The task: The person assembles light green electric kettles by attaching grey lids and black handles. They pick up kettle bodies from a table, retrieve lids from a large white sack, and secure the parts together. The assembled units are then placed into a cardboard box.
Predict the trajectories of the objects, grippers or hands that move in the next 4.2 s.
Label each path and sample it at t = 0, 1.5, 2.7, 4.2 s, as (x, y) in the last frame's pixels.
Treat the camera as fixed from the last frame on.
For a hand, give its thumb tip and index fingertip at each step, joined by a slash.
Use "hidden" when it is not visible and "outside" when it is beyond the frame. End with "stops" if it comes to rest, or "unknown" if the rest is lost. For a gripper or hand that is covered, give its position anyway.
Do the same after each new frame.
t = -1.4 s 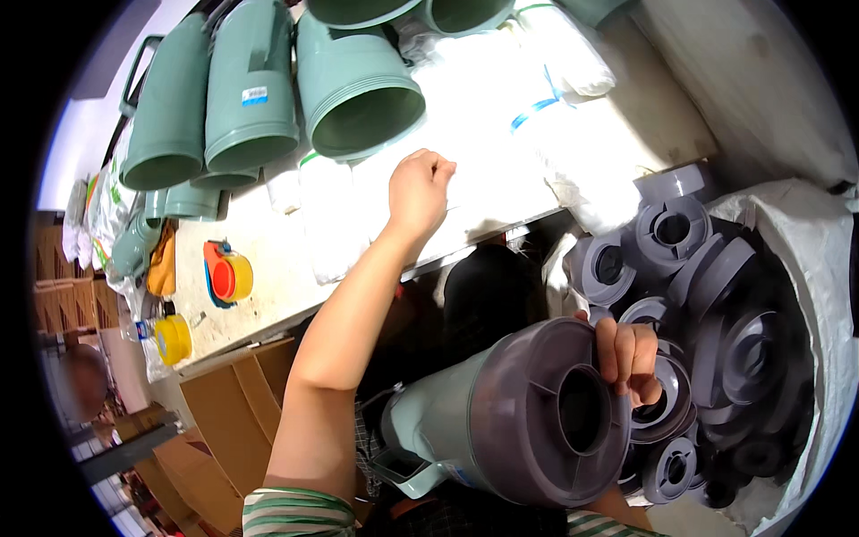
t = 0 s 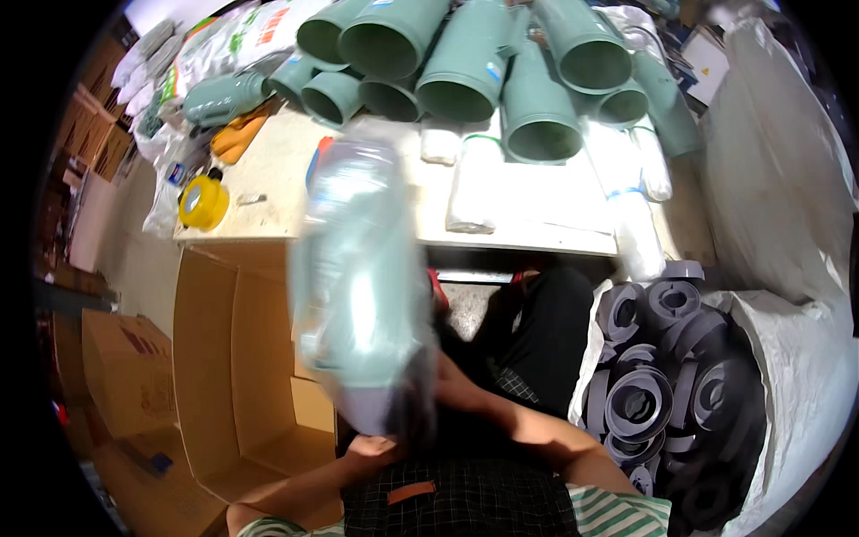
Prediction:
light green kettle body: (470, 60) (513, 322) (444, 265) (473, 349)
left hand: (396, 453)/(395, 447) (507, 326)/(516, 238) (346, 273)/(357, 255) (533, 243)/(519, 170)
right hand: (404, 383)/(399, 343) (702, 159)/(698, 129) (684, 298)/(675, 280) (616, 290)/(610, 216)

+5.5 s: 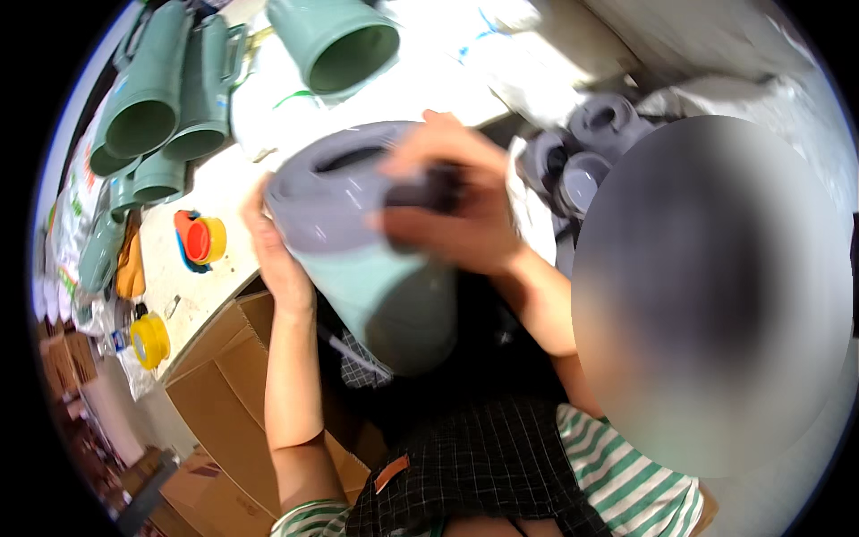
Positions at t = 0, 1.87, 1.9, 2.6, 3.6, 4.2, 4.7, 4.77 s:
light green kettle body: (383, 295) (386, 272) (353, 265) (374, 430) hidden hidden hidden hidden
grey cup-shaped lid: hidden (356, 420) (348, 421) (341, 481) hidden hidden hidden hidden
grey round kettle base: (356, 181) (314, 152) (259, 161) hidden hidden hidden hidden hidden
clear plastic bag: hidden (362, 219) (329, 221) (368, 426) hidden hidden hidden hidden
roll of plastic bags with green tie: (289, 101) (289, 101) (289, 103) hidden (336, 219) (403, 200) (332, 215) (303, 184)
light green kettle body: (329, 38) (329, 38) (329, 38) (329, 38) (376, 16) outside outside outside
left hand: (266, 212)/(296, 208) (405, 426)/(405, 419) (409, 428)/(411, 418) (372, 485)/(369, 479) (392, 271)/(334, 241) (411, 217)/(399, 207) (282, 165)/(281, 186) (241, 122)/(243, 141)
right hand: (396, 223)/(410, 177) (417, 354)/(396, 320) (400, 367)/(376, 334) (400, 323)/(392, 318) (499, 85)/(502, 48) outside outside outside

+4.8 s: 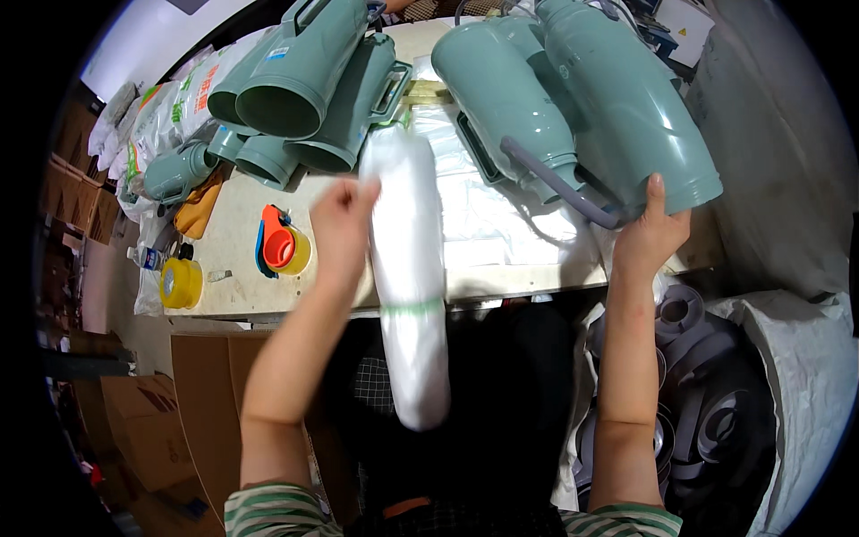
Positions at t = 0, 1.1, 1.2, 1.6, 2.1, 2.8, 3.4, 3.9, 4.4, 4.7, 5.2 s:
roll of plastic bags with green tie: (408, 275) (417, 167) stops
light green kettle body: (631, 107) (425, 393) (419, 388) (377, 344) (409, 314) (366, 395) (448, 437) (420, 455) (419, 459) (438, 456) (466, 433)
grey cup-shaped lid: hidden hidden hidden (737, 277) (625, 312) hidden hidden hidden hidden hidden hidden
grey round kettle base: hidden hidden hidden (646, 453) (644, 449) (641, 442) (521, 394) (435, 393) (460, 382) (459, 376) (511, 361)
left hand: (377, 184)/(370, 203) (341, 387)/(338, 366) (330, 376)/(326, 355) (255, 345)/(264, 326) (284, 353)/(300, 334) (227, 364)/(259, 354) (425, 442)/(454, 258) (408, 480)/(380, 344) (446, 434)/(416, 379) (449, 418)/(426, 366) (424, 332)/(428, 295)

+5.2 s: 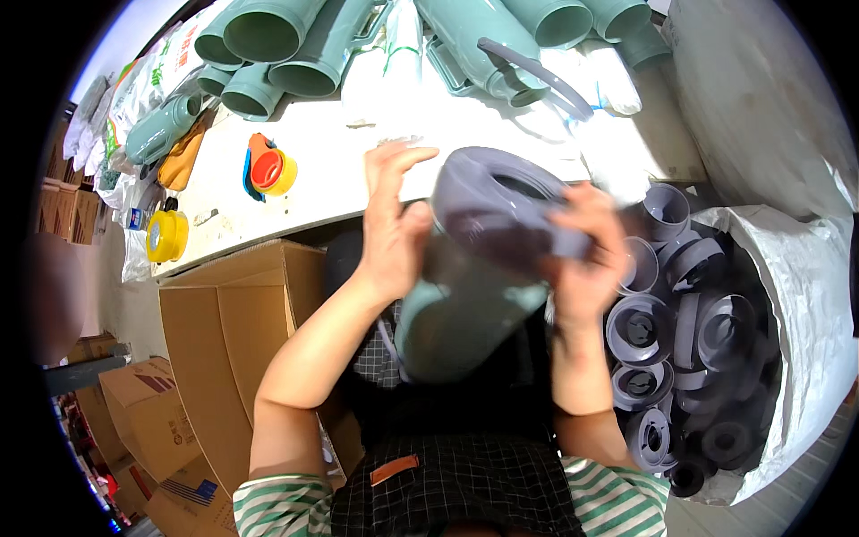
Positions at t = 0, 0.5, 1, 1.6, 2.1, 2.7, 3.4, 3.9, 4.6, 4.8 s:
light green kettle body: (463, 309) (487, 328) (466, 318) (497, 344) (271, 321) (320, 411) hidden hidden hidden hidden
grey round kettle base: (503, 208) (595, 331) (572, 298) (591, 264) hidden hidden hidden hidden hidden hidden
clear plastic bag: hidden (523, 143) (520, 149) (571, 223) (259, 309) (318, 402) hidden hidden hidden hidden
light green kettle body: (483, 43) (483, 43) (483, 43) (483, 43) (483, 43) (483, 43) (472, 276) (418, 219) (358, 248) (321, 264)
grey cup-shaped lid: (663, 211) (663, 211) (663, 211) (663, 211) (663, 211) (663, 211) (663, 211) (656, 211) (540, 344) hidden
left hand: (413, 191)/(415, 163) (512, 145)/(509, 143) (505, 141)/(513, 157) (493, 295)/(495, 290) (407, 447)/(400, 431) (324, 385)/(336, 387) (345, 256)/(362, 245) (305, 263)/(324, 250) (209, 225)/(233, 203) (223, 178)/(253, 189)
right hand: (543, 256)/(563, 231) (677, 275)/(646, 286) (530, 188)/(528, 178) (618, 285)/(631, 279) (355, 381)/(343, 351) (551, 116)/(583, 104) (668, 317)/(685, 349) (643, 223)/(679, 205) (534, 365)/(558, 313) (618, 304)/(621, 273)

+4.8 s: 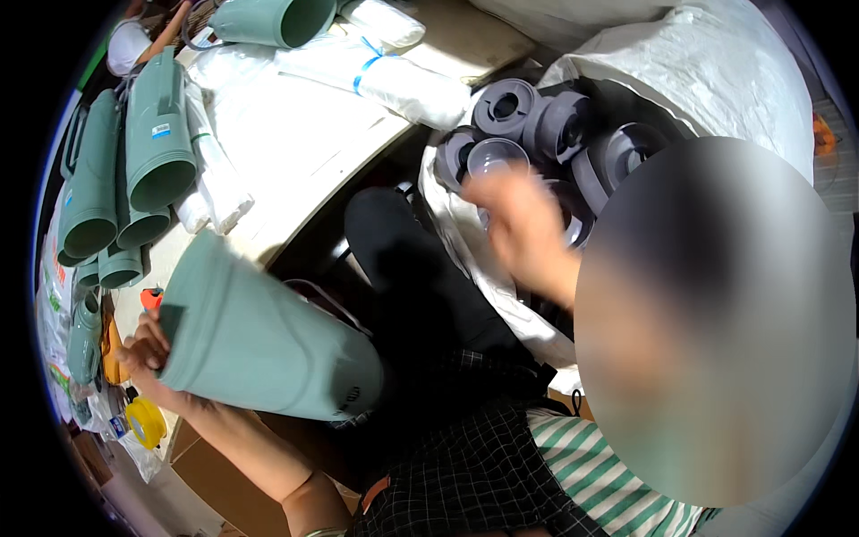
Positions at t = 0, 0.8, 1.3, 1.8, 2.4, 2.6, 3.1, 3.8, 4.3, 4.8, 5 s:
light green kettle body: (262, 342) (311, 314) (378, 364) (368, 331) (459, 326) (399, 343) (409, 357) (424, 294) (258, 453) (335, 408) (329, 412)
grey round kettle base: hidden (276, 155) (239, 273) (257, 239) (498, 259) (461, 246) (472, 253) (471, 182) hidden hidden hidden
clear plastic bag: hidden hidden hidden hidden hidden hidden (341, 155) (396, 243) (246, 465) (325, 410) (321, 412)
light green kettle body: (158, 132) (158, 132) (158, 132) (158, 132) (158, 132) (158, 132) (158, 132) (158, 132) (158, 132) (158, 132) (173, 115)
left hand: (132, 334)/(155, 327) (188, 318)/(187, 213) (191, 367)/(187, 248) (268, 259)/(230, 241) (345, 248)/(345, 245) (317, 139)/(315, 144) (318, 134)/(329, 142) (307, 349)/(307, 351) (362, 443)/(342, 437) (326, 406)/(340, 402) (319, 420)/(321, 421)
right hand: (504, 217)/(482, 188) (323, 271)/(319, 151) (299, 295)/(312, 153) (291, 286)/(273, 211) (544, 168)/(520, 195) (516, 149)/(496, 178) (372, 161)/(370, 148) (461, 240)/(472, 208) (306, 435)/(282, 421) (224, 175)/(220, 133) (219, 110)/(208, 86)

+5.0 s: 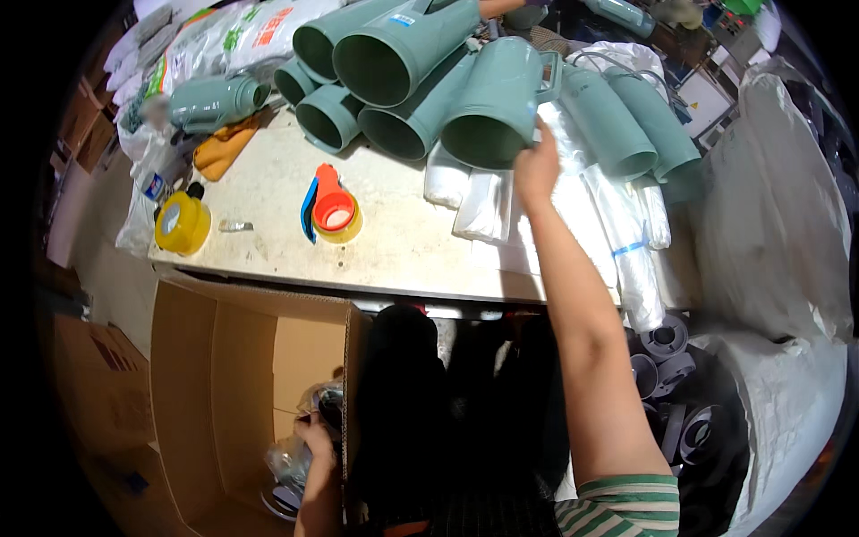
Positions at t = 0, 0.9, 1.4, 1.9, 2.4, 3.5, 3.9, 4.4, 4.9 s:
light green kettle body: (497, 101) (471, 415) (462, 328) (498, 371) (525, 386) (548, 423) (530, 421) (518, 412) (565, 419)
grey cup-shaped lid: (633, 371) (633, 371) (632, 370) (608, 407) hidden hidden hidden hidden hidden
grey round kettle base: (664, 336) (664, 336) (664, 336) (664, 336) (668, 335) (566, 323) (549, 320) (543, 308) (628, 422)
left hand: (312, 410)/(312, 411) (418, 359)/(414, 344) (351, 317)/(362, 303) (340, 323)/(353, 311) (528, 327)/(483, 346) (562, 343)/(523, 254) (530, 372)/(544, 296) (552, 298)/(532, 289) (492, 359)/(499, 374)
right hand: (529, 148)/(540, 121) (617, 391)/(615, 381) (635, 386)/(664, 365) (646, 433)/(647, 375) (656, 346)/(659, 337) (647, 373)/(616, 292) (542, 385)/(605, 316) (535, 345)/(581, 303) (692, 391)/(672, 397)

